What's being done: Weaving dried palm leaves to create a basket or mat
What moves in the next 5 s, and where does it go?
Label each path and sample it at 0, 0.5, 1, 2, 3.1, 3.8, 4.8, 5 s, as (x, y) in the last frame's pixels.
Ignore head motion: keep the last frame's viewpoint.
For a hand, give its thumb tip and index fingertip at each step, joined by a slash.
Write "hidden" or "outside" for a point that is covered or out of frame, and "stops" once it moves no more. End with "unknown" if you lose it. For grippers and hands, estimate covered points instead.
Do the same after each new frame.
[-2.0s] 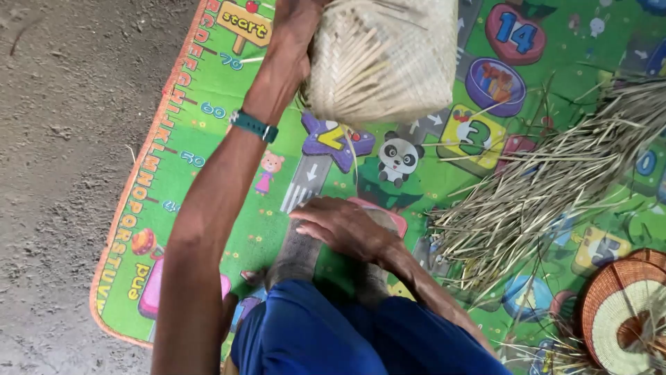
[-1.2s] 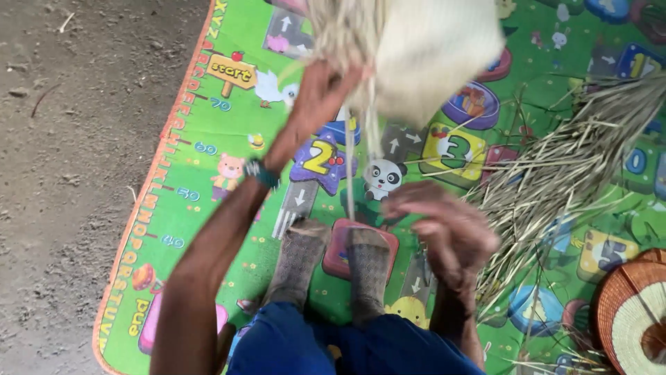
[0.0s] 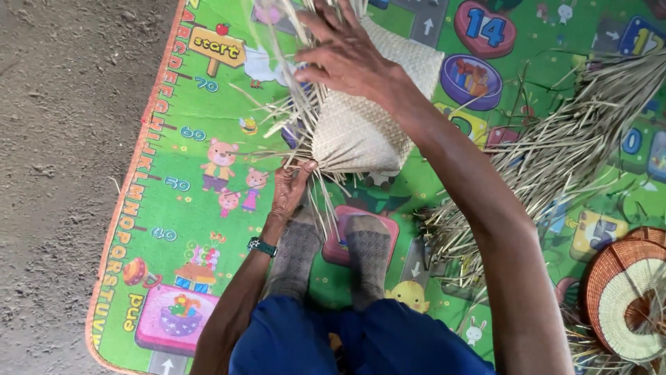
partly woven palm-leaf basket: (369, 102) (376, 97) (355, 94) (301, 98) (282, 96) (291, 93) (290, 107) (289, 107)
left hand: (313, 165)/(314, 165) (314, 165)/(312, 167) (336, 60)/(323, 63) (330, 115)/(322, 105) (314, 121)/(321, 107) (325, 122)/(308, 128) (310, 146)/(301, 147) (313, 136)/(293, 138)
right hand: (299, 74)/(301, 60) (323, 96)/(325, 83) (405, 100)/(407, 74) (400, 148)/(393, 136) (337, 137)/(330, 110) (352, 139)/(342, 143) (246, 221)/(251, 223) (238, 217)/(245, 222)

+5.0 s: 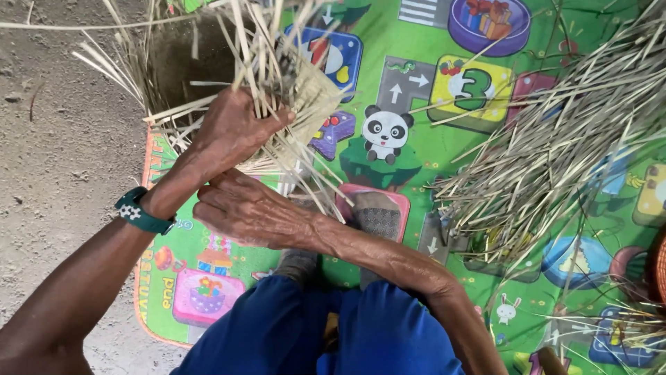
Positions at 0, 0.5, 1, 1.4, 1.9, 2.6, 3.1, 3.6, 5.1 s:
partly woven palm-leaf basket: (241, 92) (351, 99) (346, 108) (332, 105) (315, 105) (310, 109) (306, 99) stops
left hand: (281, 117)/(266, 122) (300, 113)/(288, 91) (299, 131)/(298, 120) (284, 132)/(285, 129) (279, 141)/(283, 158) (287, 157)/(298, 156) (278, 158)/(294, 153) (280, 160)/(288, 161) (289, 167)/(288, 156)
right hand: (202, 207)/(208, 211) (235, 219)/(230, 212) (323, 156)/(316, 145) (281, 126)/(278, 122) (302, 119)/(292, 118) (293, 142)/(266, 146) (296, 148)/(282, 144) (291, 155)/(285, 154) (293, 138)/(264, 144)

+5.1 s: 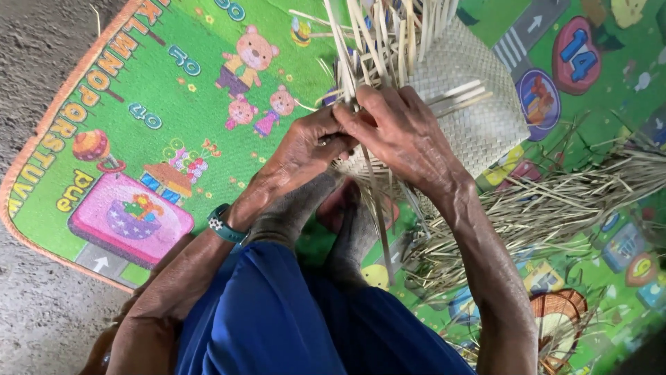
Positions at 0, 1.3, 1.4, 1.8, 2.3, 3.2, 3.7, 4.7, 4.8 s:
partly woven palm-leaf basket: (437, 104) (423, 114) (426, 113) (429, 107) (433, 108) (433, 107) (433, 105) (427, 112) (426, 111)
left hand: (350, 147)/(359, 137) (357, 137)/(360, 132) (356, 137)/(356, 135) (355, 139)/(357, 137) (358, 146)/(362, 139) (343, 151)/(363, 135) (333, 152)/(347, 148) (350, 136)/(354, 134) (350, 137)/(353, 135)
right hand: (369, 117)/(341, 104) (488, 74)/(490, 90) (518, 71)/(519, 79) (398, 133)/(399, 118) (372, 141)/(364, 128) (353, 131)/(378, 139) (358, 133)/(364, 140) (370, 129)/(359, 131) (370, 128)/(360, 133)

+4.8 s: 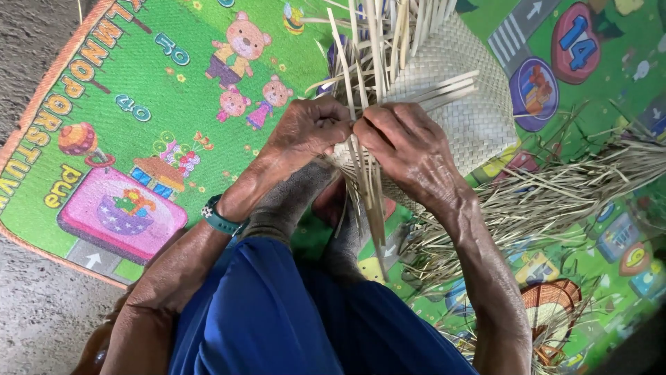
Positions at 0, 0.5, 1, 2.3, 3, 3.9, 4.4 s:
left hand: (348, 131)/(351, 129) (352, 132)/(351, 137) (356, 129)/(357, 131) (360, 123)/(350, 149) (369, 128)/(368, 141) (364, 128)/(359, 136) (364, 125)/(366, 120)
right hand: (368, 122)/(358, 127) (376, 101)/(374, 103) (383, 122)/(374, 116) (377, 144)/(369, 144) (386, 130)/(371, 122) (389, 117)/(380, 101) (383, 127)/(376, 105)

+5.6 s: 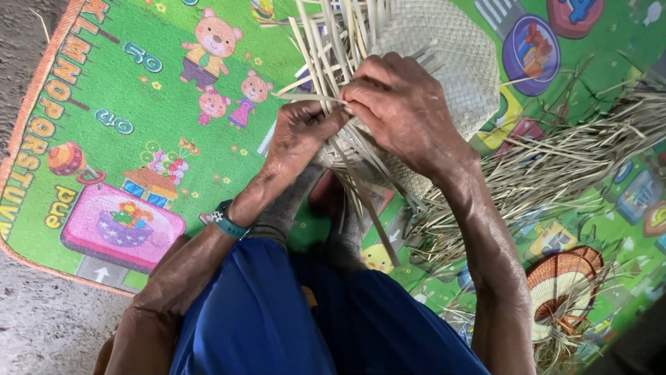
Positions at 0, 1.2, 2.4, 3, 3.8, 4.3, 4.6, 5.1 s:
partly woven palm-leaf basket: (411, 85) (411, 89) (412, 88) (412, 87) (408, 95) (414, 109) stops
left hand: (343, 120)/(337, 127) (341, 114)/(342, 103) (355, 125)/(339, 97) (346, 131)/(344, 103) (342, 118)/(330, 122) (335, 130)/(322, 136) (337, 136)/(323, 142) (340, 137)/(329, 144)
right hand: (350, 100)/(349, 103) (345, 102)/(349, 104) (354, 128)/(354, 104) (362, 129)/(354, 96) (339, 140)/(337, 140) (288, 164)/(285, 170) (282, 172)/(278, 173) (276, 176)/(274, 181)

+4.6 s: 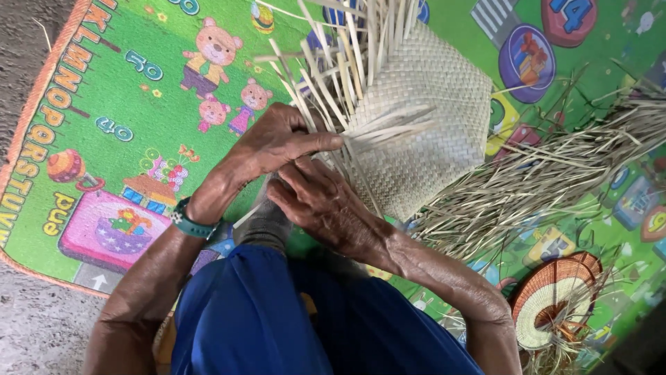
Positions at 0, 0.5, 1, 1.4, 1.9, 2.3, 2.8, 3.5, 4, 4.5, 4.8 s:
partly woven palm-leaf basket: (408, 120) (404, 118) (400, 104) (397, 106) (396, 103) (402, 103) (403, 103) (404, 105) (406, 101) stops
left hand: (332, 144)/(318, 150) (335, 145)/(325, 151) (332, 126)/(325, 128) (324, 138)/(321, 132) (299, 152)/(303, 147) (309, 170)/(314, 146) (315, 153)/(315, 143) (328, 149)/(329, 136) (326, 148)/(330, 135) (330, 138)/(331, 136) (325, 125)/(327, 136)
right hand: (277, 181)/(273, 182) (271, 185)/(269, 191) (329, 199)/(308, 170) (324, 127)/(328, 115) (342, 128)/(334, 131) (346, 124)/(343, 128) (344, 104)/(328, 112) (335, 118)/(324, 114) (348, 120)/(358, 128) (356, 114)/(369, 121) (375, 104)/(386, 116)

